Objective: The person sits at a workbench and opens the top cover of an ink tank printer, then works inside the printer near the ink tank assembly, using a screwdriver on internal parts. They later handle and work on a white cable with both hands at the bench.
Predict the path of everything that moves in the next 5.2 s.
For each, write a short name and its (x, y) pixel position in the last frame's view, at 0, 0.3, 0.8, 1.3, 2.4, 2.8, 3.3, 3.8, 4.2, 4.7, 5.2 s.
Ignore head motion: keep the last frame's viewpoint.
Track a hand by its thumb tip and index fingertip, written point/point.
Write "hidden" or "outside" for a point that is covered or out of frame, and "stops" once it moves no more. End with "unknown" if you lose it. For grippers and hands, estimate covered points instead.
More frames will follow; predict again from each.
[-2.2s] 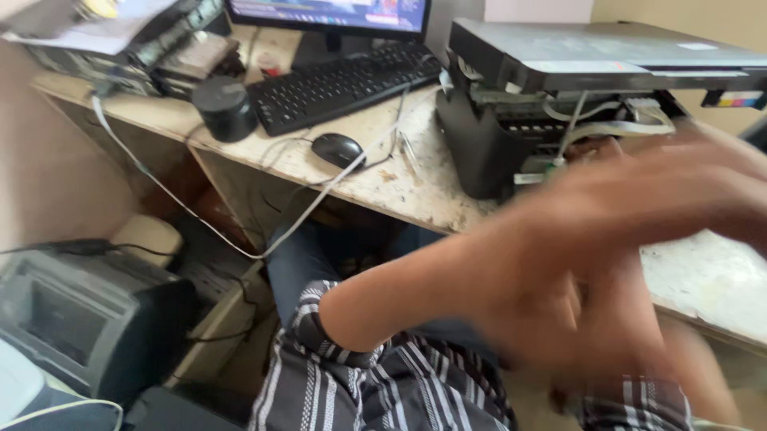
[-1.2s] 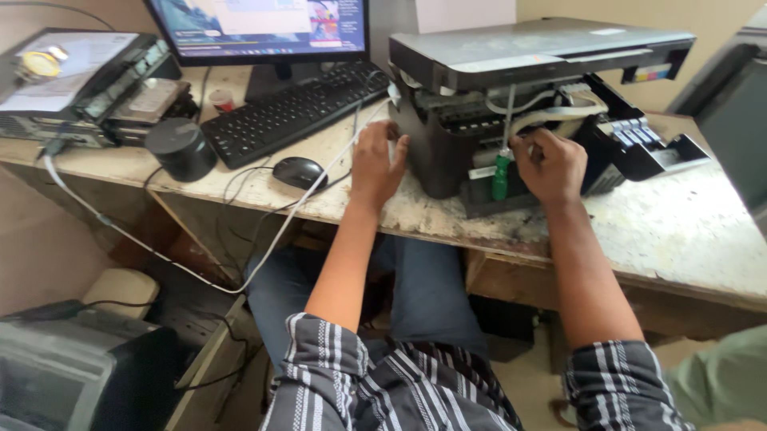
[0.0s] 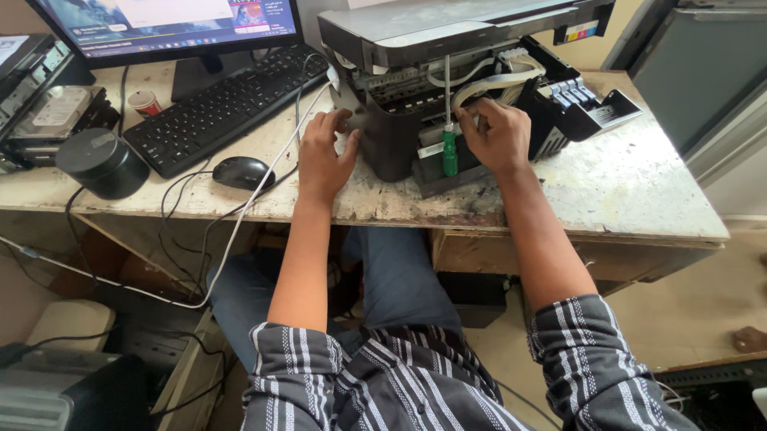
left hand: (356, 133)/(349, 117) (355, 134)/(348, 117) (353, 133)/(349, 131) (352, 132)/(347, 133) (351, 130)/(345, 129) (352, 130)/(345, 131) (346, 134)/(345, 130) (345, 138)/(343, 138) (350, 135)/(353, 141) (346, 136)/(354, 137) (346, 123)/(334, 109)
right hand: (459, 112)/(470, 116) (468, 106)/(477, 112) (478, 105)/(488, 112) (475, 105)/(490, 105) (473, 119)/(490, 132) (472, 116)/(491, 132) (469, 111)/(493, 130) (478, 97)/(486, 123) (483, 91)/(489, 117) (489, 95)/(490, 120) (479, 98)/(482, 123)

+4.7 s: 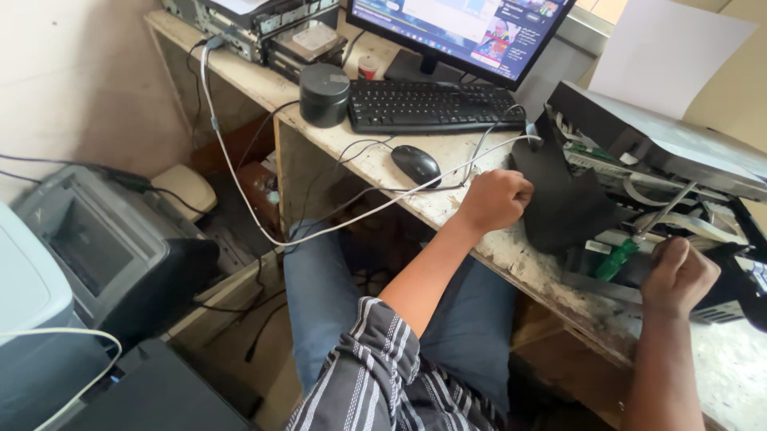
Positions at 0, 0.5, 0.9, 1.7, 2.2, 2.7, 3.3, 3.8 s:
left hand: (521, 195)/(526, 199) (546, 189)/(537, 170) (556, 235)/(547, 141) (530, 191)/(496, 138) (514, 157)/(503, 125) (509, 163)/(514, 146) (518, 178)/(513, 164) (507, 179)/(516, 166)
right hand: (679, 241)/(655, 260) (675, 240)/(652, 260) (658, 248)/(655, 267) (441, 157)/(470, 124) (465, 173)/(507, 132) (482, 190)/(496, 157) (497, 185)/(482, 179) (513, 184)/(489, 186)

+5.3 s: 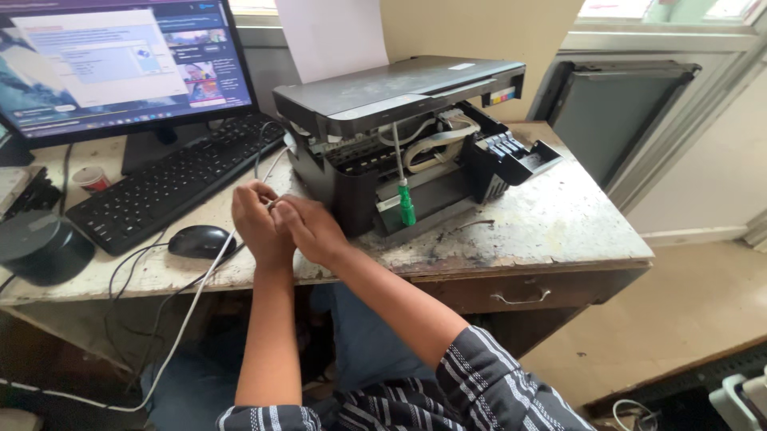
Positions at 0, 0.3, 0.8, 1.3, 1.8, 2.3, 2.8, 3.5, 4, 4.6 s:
left hand: (278, 193)/(268, 197) (275, 193)/(269, 199) (280, 192)/(274, 195) (275, 202)/(272, 192) (283, 190)/(281, 191) (267, 201)/(268, 189) (260, 204)/(253, 185) (264, 202)/(248, 187) (267, 200)/(251, 188) (271, 201)/(269, 203)
right hand: (279, 205)/(277, 216) (278, 210)/(277, 216) (283, 206)/(278, 213) (286, 200)/(280, 205) (277, 207)/(275, 203) (267, 217)/(264, 202) (263, 221)/(259, 201) (264, 220)/(259, 204) (262, 221)/(262, 204) (261, 223)/(269, 220)

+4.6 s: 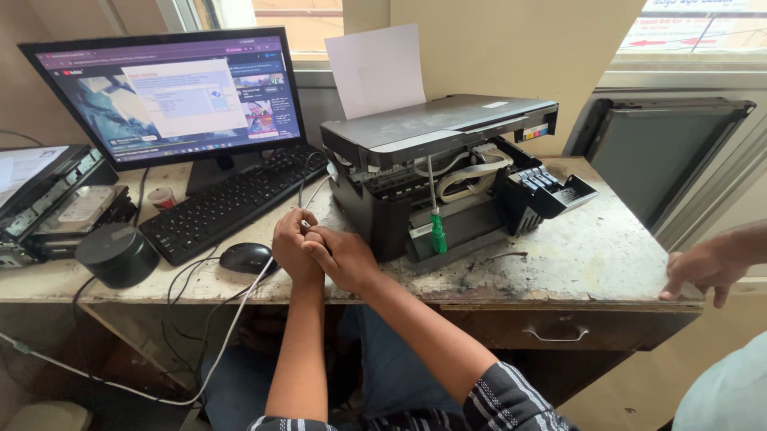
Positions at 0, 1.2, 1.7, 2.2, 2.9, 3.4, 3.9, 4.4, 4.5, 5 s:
left hand: (313, 225)/(311, 227) (306, 217)/(305, 223) (313, 224)/(304, 235) (314, 224)/(308, 234) (327, 218)/(322, 210) (322, 208)/(298, 193) (312, 207)/(301, 196) stops
right hand: (304, 245)/(310, 243) (303, 247)/(306, 218) (306, 243)/(311, 230) (306, 244)/(311, 229) (325, 233)/(331, 197) (301, 256)/(306, 227) (305, 252)/(312, 242) stops

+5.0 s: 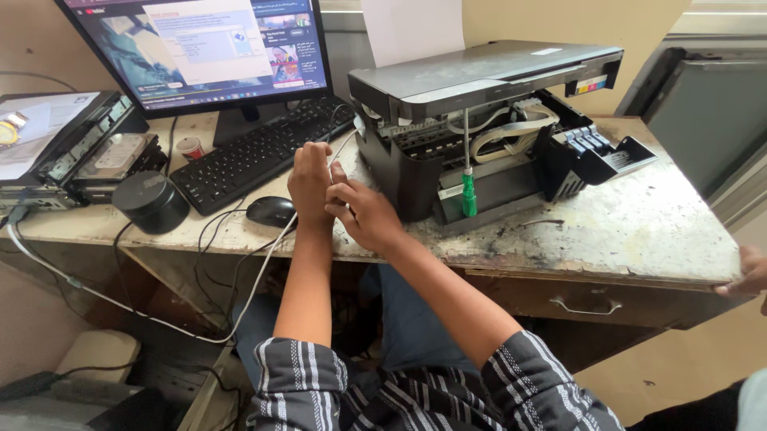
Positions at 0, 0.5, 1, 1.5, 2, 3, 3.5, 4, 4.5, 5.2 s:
small clear pen-like tool: hidden hidden hidden hidden hidden (342, 197) (352, 211) (348, 213) (348, 206) hidden
left hand: (336, 162)/(327, 153) (336, 159)/(323, 150) (331, 165)/(314, 152) (331, 167)/(322, 152) (335, 169)/(325, 160) (298, 153)/(291, 141) (324, 165)/(323, 162) (336, 167)/(334, 166) (340, 162)/(337, 168) (338, 170)/(330, 171)
right hand: (329, 207)/(332, 197) (329, 205)/(337, 198) (329, 201)/(334, 186) (332, 205)/(333, 183) (330, 204)/(340, 196) (347, 213)/(343, 185) (344, 218)/(345, 213) (340, 218)/(343, 206) (341, 214)/(338, 183) (336, 223)/(338, 179)

